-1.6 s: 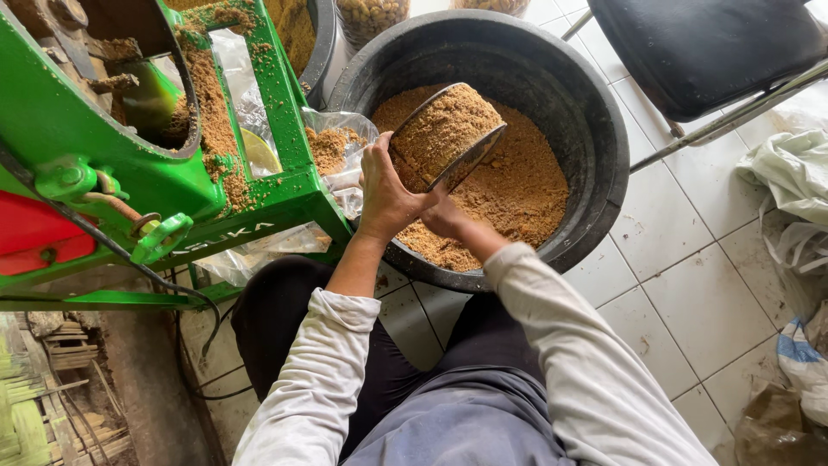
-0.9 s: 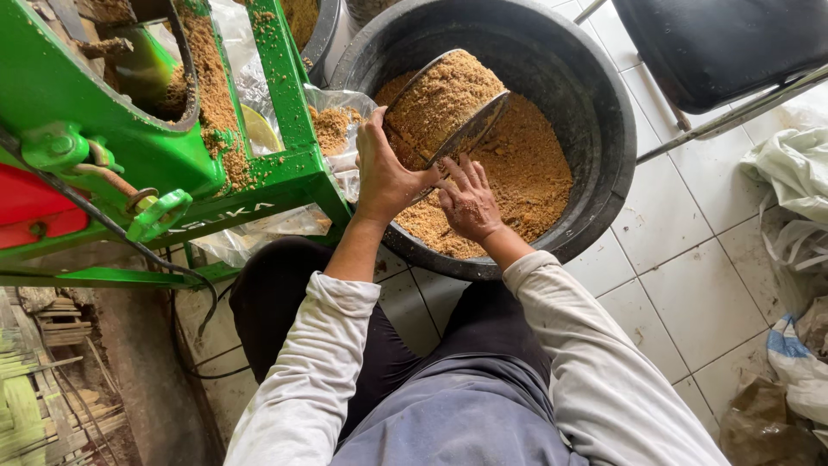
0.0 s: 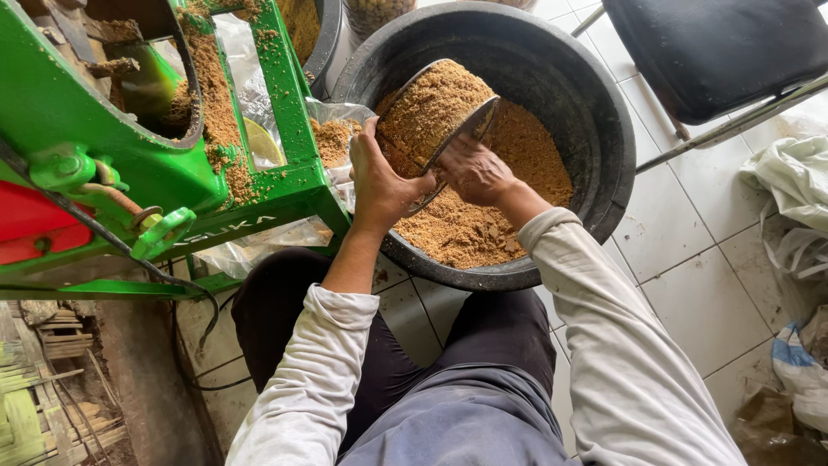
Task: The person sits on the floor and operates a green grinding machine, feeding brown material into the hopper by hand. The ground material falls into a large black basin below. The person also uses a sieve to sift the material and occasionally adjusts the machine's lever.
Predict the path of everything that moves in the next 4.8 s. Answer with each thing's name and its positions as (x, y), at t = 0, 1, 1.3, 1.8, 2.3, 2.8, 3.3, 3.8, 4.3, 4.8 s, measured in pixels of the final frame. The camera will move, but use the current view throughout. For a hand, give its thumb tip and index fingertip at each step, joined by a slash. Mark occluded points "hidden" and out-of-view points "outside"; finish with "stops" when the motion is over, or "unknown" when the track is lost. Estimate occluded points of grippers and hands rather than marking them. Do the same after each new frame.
right hand: (441, 167)/(442, 144) (468, 178)/(466, 174) (492, 207)/(495, 204) (449, 228)/(450, 220) (471, 212)/(489, 211) (479, 208)/(488, 214) (448, 241)/(444, 221) (510, 207)/(533, 194) (457, 213)/(471, 206) (485, 202)/(493, 202)

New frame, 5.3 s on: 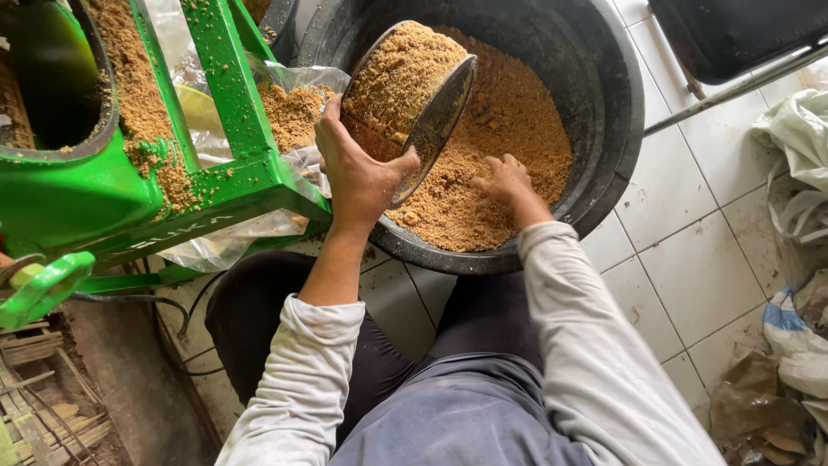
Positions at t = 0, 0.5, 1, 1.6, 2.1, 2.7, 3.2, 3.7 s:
round metal sieve caked with brown meal: (408, 102) (406, 102) (409, 116) (423, 114) (430, 121) (482, 62) outside outside
left hand: (413, 149)/(339, 93) (413, 148)/(337, 97) (417, 156)/(342, 105) (431, 168)/(359, 111) (433, 169)/(363, 112) (484, 144)/(407, 67) outside unknown
right hand: (464, 183)/(483, 161) (446, 190)/(453, 180) (479, 177)/(487, 187) (539, 112)/(491, 111) (493, 215)/(505, 207) (500, 204)/(507, 198) (807, 303)/(795, 287) outside

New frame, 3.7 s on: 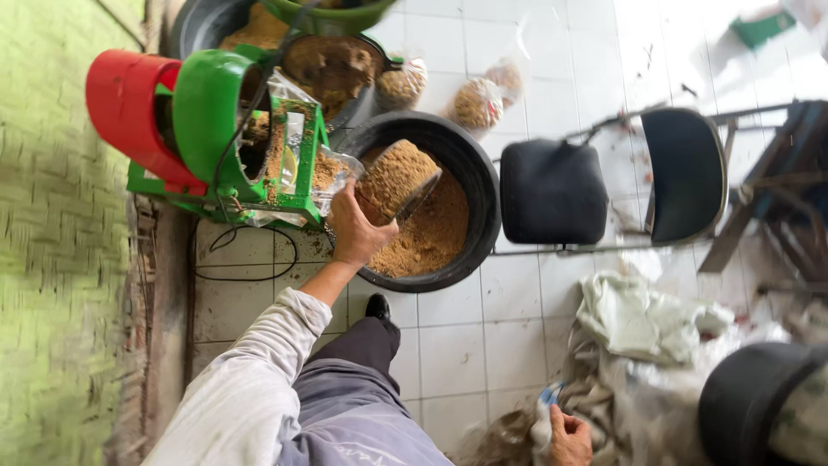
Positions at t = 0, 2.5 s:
round metal sieve caked with brown meal: (396, 183) (390, 251)
left hand: (395, 221)/(354, 178) (406, 269)/(360, 270)

